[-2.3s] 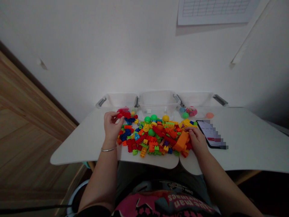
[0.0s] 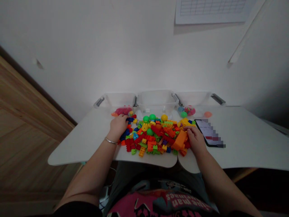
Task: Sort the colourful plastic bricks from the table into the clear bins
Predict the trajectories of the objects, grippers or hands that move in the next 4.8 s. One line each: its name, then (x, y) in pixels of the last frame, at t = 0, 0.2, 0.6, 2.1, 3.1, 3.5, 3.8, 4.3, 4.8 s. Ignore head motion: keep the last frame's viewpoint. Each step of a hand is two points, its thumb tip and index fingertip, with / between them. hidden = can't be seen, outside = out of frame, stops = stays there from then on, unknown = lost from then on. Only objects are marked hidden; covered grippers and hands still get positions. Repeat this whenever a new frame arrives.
dark blue plastic brick: (130, 120) (129, 120) (129, 119) hidden (108, 114) stops
yellow plastic egg: (164, 118) (164, 118) (164, 118) (164, 118) (164, 118) (164, 118) (164, 118) (163, 117) (190, 100)
right hand: (188, 130)/(183, 130) (187, 130)/(183, 130) (187, 130)/(184, 130) (187, 130)/(183, 130) (187, 130)/(184, 129) (182, 120)/(180, 119) (167, 117)/(168, 116) (161, 118)/(166, 120) (187, 103)/(191, 98)

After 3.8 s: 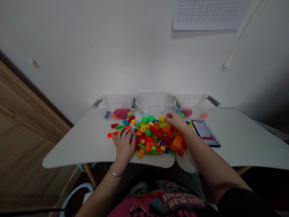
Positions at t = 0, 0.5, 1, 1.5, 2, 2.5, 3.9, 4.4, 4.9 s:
yellow plastic egg: (162, 119) (161, 118) (187, 102) (183, 106) (178, 111) stops
green plastic egg: (150, 118) (150, 118) (150, 118) (150, 118) (150, 118) (150, 118) (188, 96) (189, 111) (185, 116)
right hand: (165, 118)/(166, 117) (160, 119)/(164, 121) (184, 104)/(188, 99) (187, 107)/(191, 109) (189, 102)/(191, 101) (157, 118)/(152, 115) (184, 99)/(190, 93) (186, 107)/(191, 108) (188, 100)/(191, 95)

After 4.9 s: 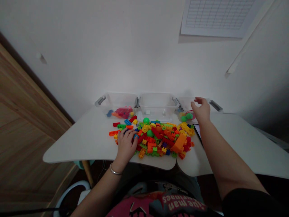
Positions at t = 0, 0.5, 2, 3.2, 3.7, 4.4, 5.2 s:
orange plastic egg: hidden hidden (159, 127) (194, 101) (192, 107) (187, 115) (187, 115)
right hand: (192, 103)/(195, 99) (150, 127)/(149, 121) (159, 131)/(156, 126) (192, 104)/(198, 98) (189, 108)/(193, 106) (196, 103)/(200, 97) (147, 122)/(144, 122)

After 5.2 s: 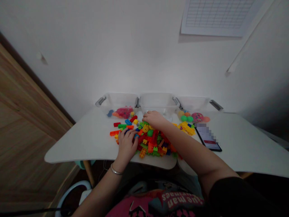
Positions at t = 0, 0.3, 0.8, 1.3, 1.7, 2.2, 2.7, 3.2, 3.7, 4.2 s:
green plastic egg: hidden hidden (149, 121) (150, 118) (187, 95) (192, 107) (186, 113) stops
right hand: (147, 122)/(144, 122) (147, 123)/(146, 123) (150, 122)/(147, 122) (152, 118)/(148, 116) (182, 100)/(189, 93) (190, 107)/(194, 106) (195, 104)/(198, 99) (161, 128)/(158, 125) (158, 135)/(154, 135) (164, 124)/(161, 124)

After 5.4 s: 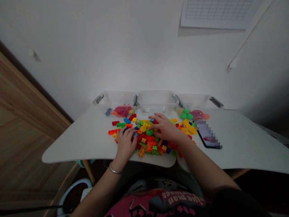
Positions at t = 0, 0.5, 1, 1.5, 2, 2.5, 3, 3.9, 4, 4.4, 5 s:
green plastic egg: (149, 132) (150, 131) (157, 121) (194, 100) (189, 112) stops
large orange block: (178, 143) (178, 143) (178, 143) (178, 143) (178, 143) (178, 143) (178, 137) (177, 135) stops
right hand: (155, 131)/(150, 130) (153, 135)/(147, 129) (160, 124)/(157, 118) (192, 103)/(197, 99) (193, 105)/(196, 102) (183, 125)/(181, 120) (184, 138)/(180, 130) (182, 136)/(177, 130) (182, 135)/(177, 130) (183, 133)/(177, 130) (184, 131)/(180, 132)

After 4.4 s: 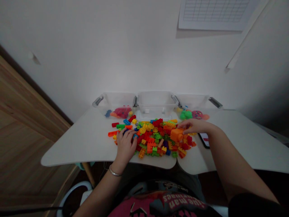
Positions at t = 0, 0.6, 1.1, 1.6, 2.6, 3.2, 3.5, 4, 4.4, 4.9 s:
large orange block: (177, 134) (178, 135) (180, 132) (176, 130) (155, 112) stops
red curved brick: (158, 123) (158, 123) (158, 123) (158, 123) (158, 123) (158, 123) (158, 122) (159, 122) (162, 120) (160, 128)
left hand: (136, 136)/(137, 133) (135, 137)/(137, 133) (135, 137)/(137, 133) (135, 137)/(137, 133) (135, 137)/(137, 133) (135, 137)/(137, 133) (135, 137)/(137, 133) (135, 136)/(137, 132) (134, 134)/(136, 128) (156, 131)/(156, 124)
right hand: (183, 134)/(177, 130) (184, 132)/(181, 133) (186, 132)/(181, 132) (184, 128)/(179, 127) (159, 101)/(158, 102) (161, 112)/(157, 111) (160, 124)/(155, 120) (162, 122)/(157, 117) (165, 122)/(161, 115) (163, 130)/(159, 124)

